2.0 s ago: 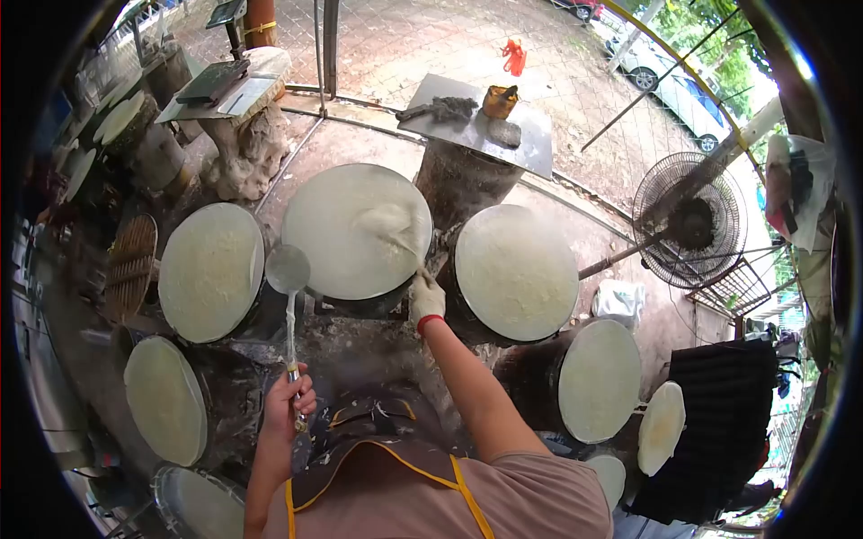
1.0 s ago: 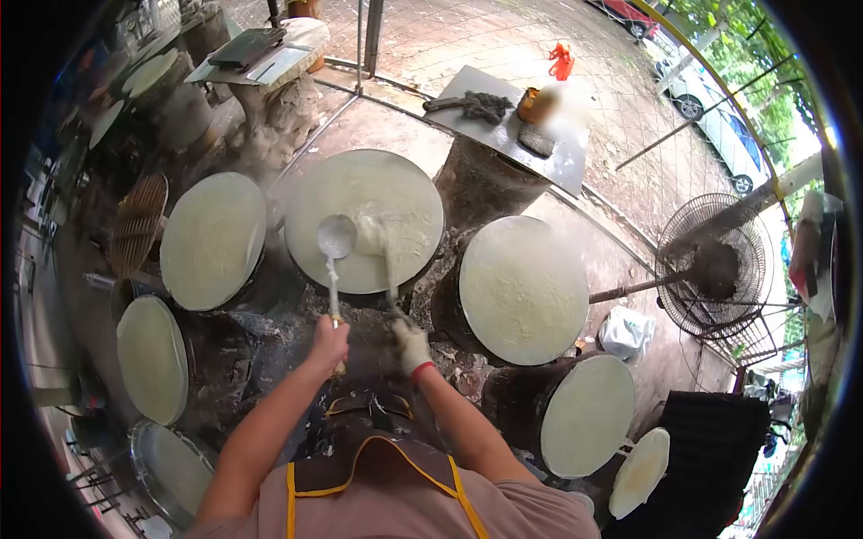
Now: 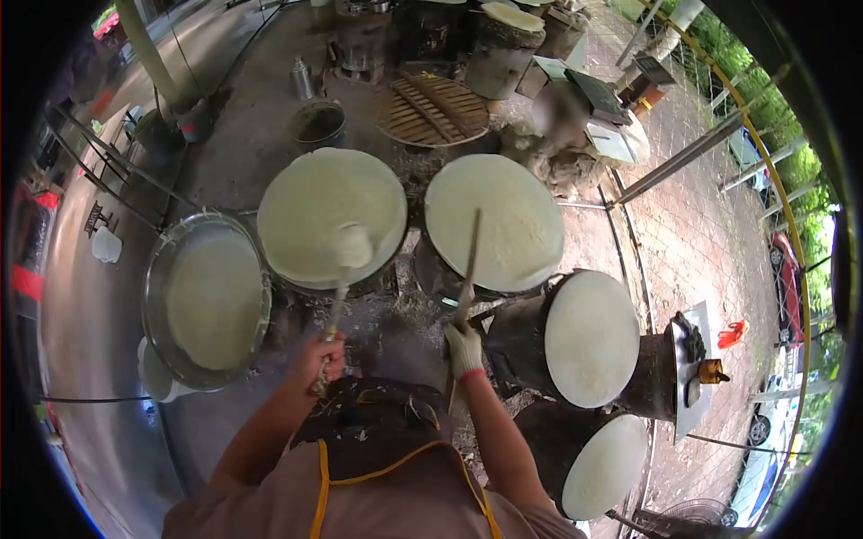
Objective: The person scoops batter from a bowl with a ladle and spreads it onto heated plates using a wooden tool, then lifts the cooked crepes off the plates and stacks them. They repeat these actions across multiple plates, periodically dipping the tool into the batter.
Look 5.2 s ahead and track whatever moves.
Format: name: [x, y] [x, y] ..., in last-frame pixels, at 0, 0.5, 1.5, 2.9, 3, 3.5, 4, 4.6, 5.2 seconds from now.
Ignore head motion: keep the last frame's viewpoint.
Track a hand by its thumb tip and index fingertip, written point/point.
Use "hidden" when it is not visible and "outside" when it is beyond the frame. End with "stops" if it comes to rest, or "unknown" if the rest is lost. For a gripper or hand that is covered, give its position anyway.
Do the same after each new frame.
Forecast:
metal ladle: [347, 269] [194, 240] [329, 217] [226, 229] [226, 228] [215, 244] [183, 333] [184, 313] [95, 246]
long wooden spreader: [468, 280] [394, 193] [567, 229] [388, 20] [381, 67] [367, 116] [229, 294] [208, 320] [148, 243]
thin round crepe: [332, 217] [326, 215] [491, 221] [433, 49] [435, 64] [425, 110] stops
left hand: [340, 343]/[342, 337] [197, 288]/[201, 286] [313, 269]/[322, 266] [232, 266]/[235, 267] [231, 265]/[237, 265] [221, 283]/[228, 282] [195, 358]/[198, 360] [198, 336]/[196, 341] [118, 302]/[117, 306]
right hand: [449, 322]/[448, 321] [371, 217]/[376, 225] [553, 245]/[558, 252] [444, 31]/[450, 28] [437, 72]/[438, 69] [404, 135]/[409, 124] [240, 296]/[242, 292] [210, 317]/[213, 322] [154, 248]/[154, 250]

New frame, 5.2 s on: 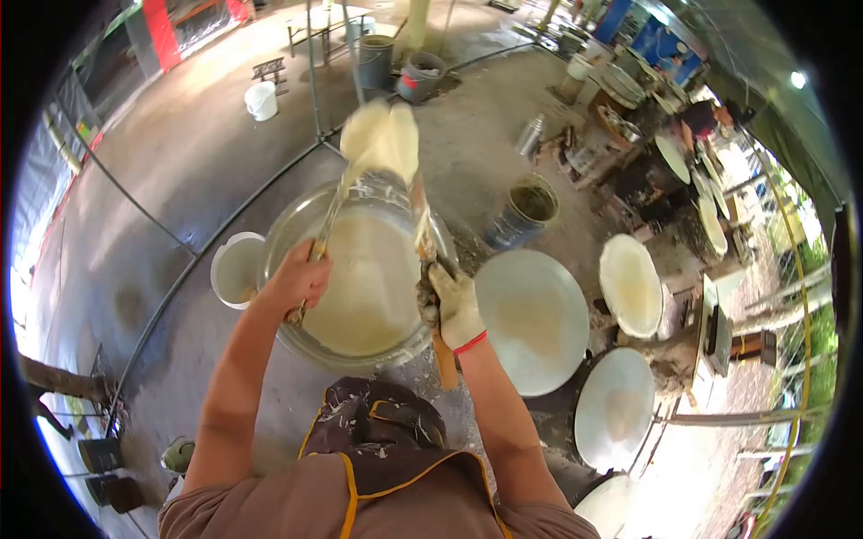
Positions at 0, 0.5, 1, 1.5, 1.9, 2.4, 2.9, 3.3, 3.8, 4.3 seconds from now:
metal ladle: [351, 168] [626, 424] [666, 441] [656, 405] [655, 383] [652, 381] [634, 365] [649, 343] [618, 352] [592, 416]
long wooden spreader: [426, 245] [585, 462] [630, 480] [628, 453] [629, 450] [631, 420] [631, 442] [651, 424] [634, 411] [627, 427]
left hand: [333, 263]/[325, 262] [597, 442]/[590, 442] [628, 457]/[628, 452] [624, 397]/[630, 393] [619, 368]/[631, 364] [616, 356]/[635, 363] [589, 352]/[611, 352] [604, 385]/[604, 377] [576, 403]/[576, 393] [546, 455]/[554, 441]
right hand: [437, 264]/[425, 257] [576, 488]/[586, 471] [614, 488]/[615, 483] [618, 460]/[613, 457] [620, 453]/[618, 451] [623, 430]/[621, 427] [628, 451]/[623, 446] [643, 439]/[639, 435] [635, 433]/[628, 431] [630, 450]/[624, 449]

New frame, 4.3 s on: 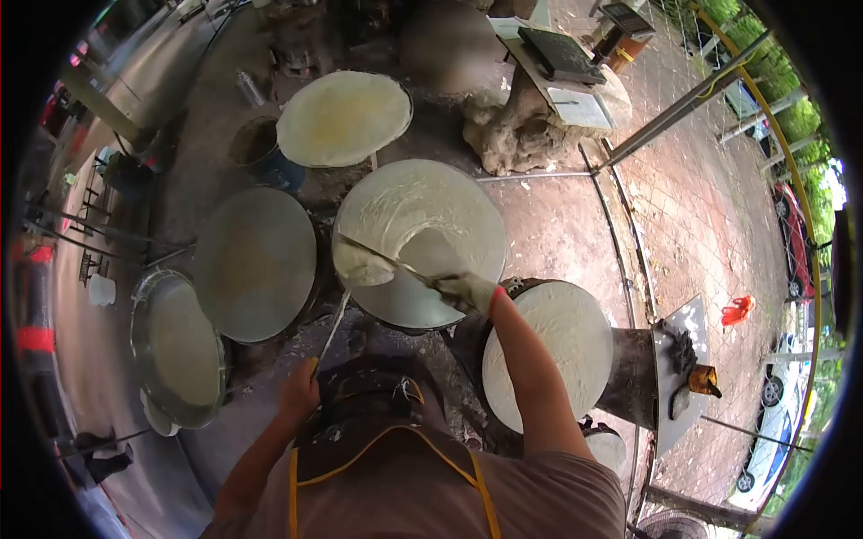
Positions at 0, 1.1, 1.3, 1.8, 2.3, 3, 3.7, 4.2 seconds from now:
metal ladle: [345, 294] [182, 247] [155, 269] [168, 303] [237, 336] [299, 341] [310, 330] [349, 347]
long wooden spreader: [401, 267] [331, 300] [335, 313] [357, 324] [419, 338] [471, 301] [462, 316] [449, 277]
left hand: [313, 378]/[308, 359] [186, 357]/[192, 349] [163, 358]/[170, 353] [168, 380]/[179, 375] [236, 425]/[247, 414] [294, 443]/[298, 430] [286, 403]/[293, 399] [316, 414]/[324, 411]
right hand: [439, 286]/[435, 288] [326, 328]/[330, 322] [314, 332]/[325, 329] [341, 344]/[347, 340] [402, 370]/[405, 365] [467, 339]/[473, 332] [447, 340]/[454, 331] [460, 304]/[460, 295]

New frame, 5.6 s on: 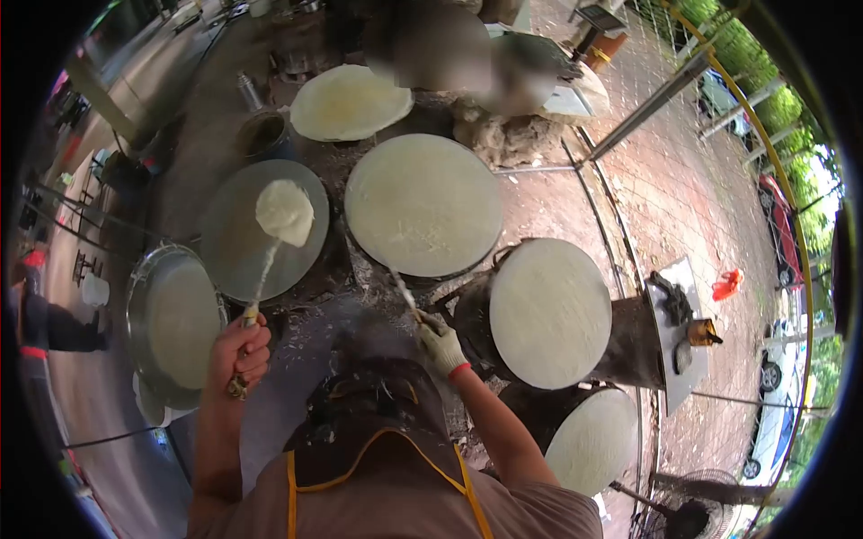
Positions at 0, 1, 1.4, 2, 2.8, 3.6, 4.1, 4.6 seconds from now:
metal ladle: [275, 243] [236, 185] [227, 187] [201, 218] [146, 225] [141, 329] [148, 349] [140, 342]
long wooden spreader: [407, 296] [302, 233] [286, 226] [284, 209] [240, 214] [242, 224] [248, 249] [276, 284]
left hand: [253, 324]/[260, 321] [214, 240]/[217, 226] [196, 252]/[198, 224] [165, 281]/[171, 257] [165, 298]/[165, 287] [178, 367]/[176, 363] [185, 385]/[185, 381] [162, 393]/[163, 384]
right hand: [421, 327]/[418, 315] [289, 256]/[300, 251] [282, 252]/[291, 247] [281, 232]/[288, 228] [253, 226]/[257, 227] [262, 215]/[266, 221] [278, 239]/[281, 244] [282, 314]/[280, 318]

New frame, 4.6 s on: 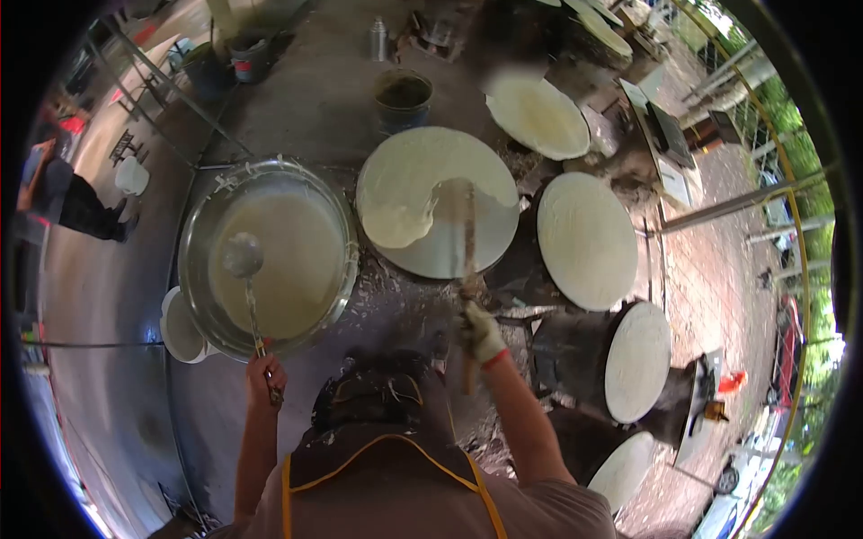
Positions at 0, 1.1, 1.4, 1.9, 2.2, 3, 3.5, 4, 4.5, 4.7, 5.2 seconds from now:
metal ladle: [247, 278] [224, 294] [271, 301] [376, 292] [361, 285] [402, 277] [405, 274] [418, 239] [402, 298] [473, 370] outside
long wooden spreader: [469, 269] [417, 282] [463, 285] [463, 307] [518, 218] [488, 241] [480, 218] [447, 263] [500, 311] [551, 410] outside
left hand: [267, 355]/[269, 342] [237, 378]/[237, 376] [288, 384]/[291, 388] [379, 387]/[383, 383] [367, 371]/[367, 364] [394, 356]/[396, 352] [404, 345]/[405, 356] [422, 300]/[420, 302] [384, 360]/[376, 367] [426, 415]/[419, 419] outside
right hand: [468, 303]/[458, 304] [401, 309]/[407, 307] [457, 317]/[456, 316] [483, 336]/[483, 328] [515, 248]/[520, 242] [497, 261]/[492, 255] [490, 240]/[484, 237] [461, 308]/[454, 307] [485, 351]/[487, 339] [520, 438]/[523, 429] outside

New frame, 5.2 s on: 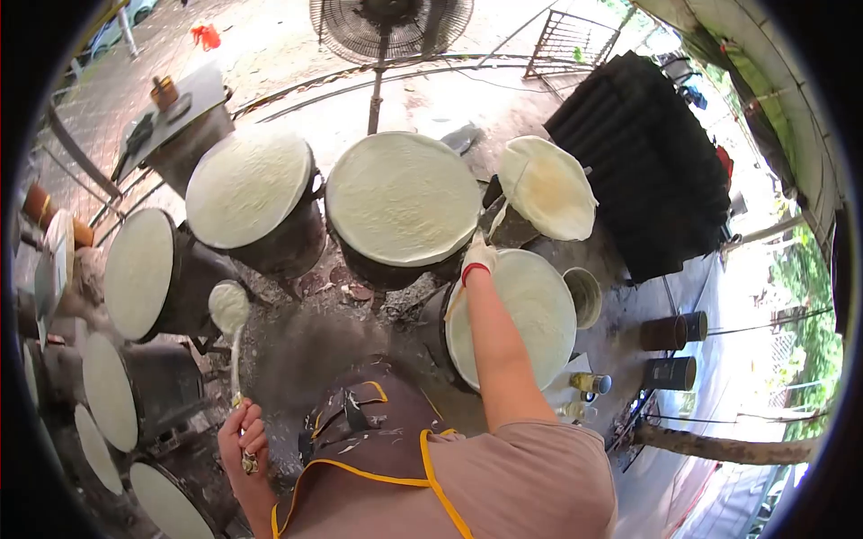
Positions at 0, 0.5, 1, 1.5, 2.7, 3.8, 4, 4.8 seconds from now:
metal ladle: [233, 327] [292, 272] [271, 279] [352, 291] [348, 311] [321, 270] [329, 264] [246, 337]
long wooden spreader: [494, 222] [474, 202] [513, 203] [588, 267] [548, 394] [638, 140] [550, 151] [384, 230]
thin round crepe: [402, 198] [406, 196] [426, 178] [505, 267] [522, 337] [632, 169] [597, 156] [515, 187]
left hand: [238, 406]/[243, 404] [274, 346]/[283, 345] [254, 347]/[252, 352] [313, 338]/[303, 346] [306, 357]/[303, 361] [312, 331]/[309, 341] [321, 326]/[319, 334] [281, 407]/[283, 401]
right hand: [477, 233]/[478, 243] [461, 197]/[462, 206] [477, 211]/[470, 215] [549, 294]/[542, 292] [536, 385]/[530, 392] [642, 147]/[642, 141] [580, 184]/[578, 184] [393, 247]/[397, 235]

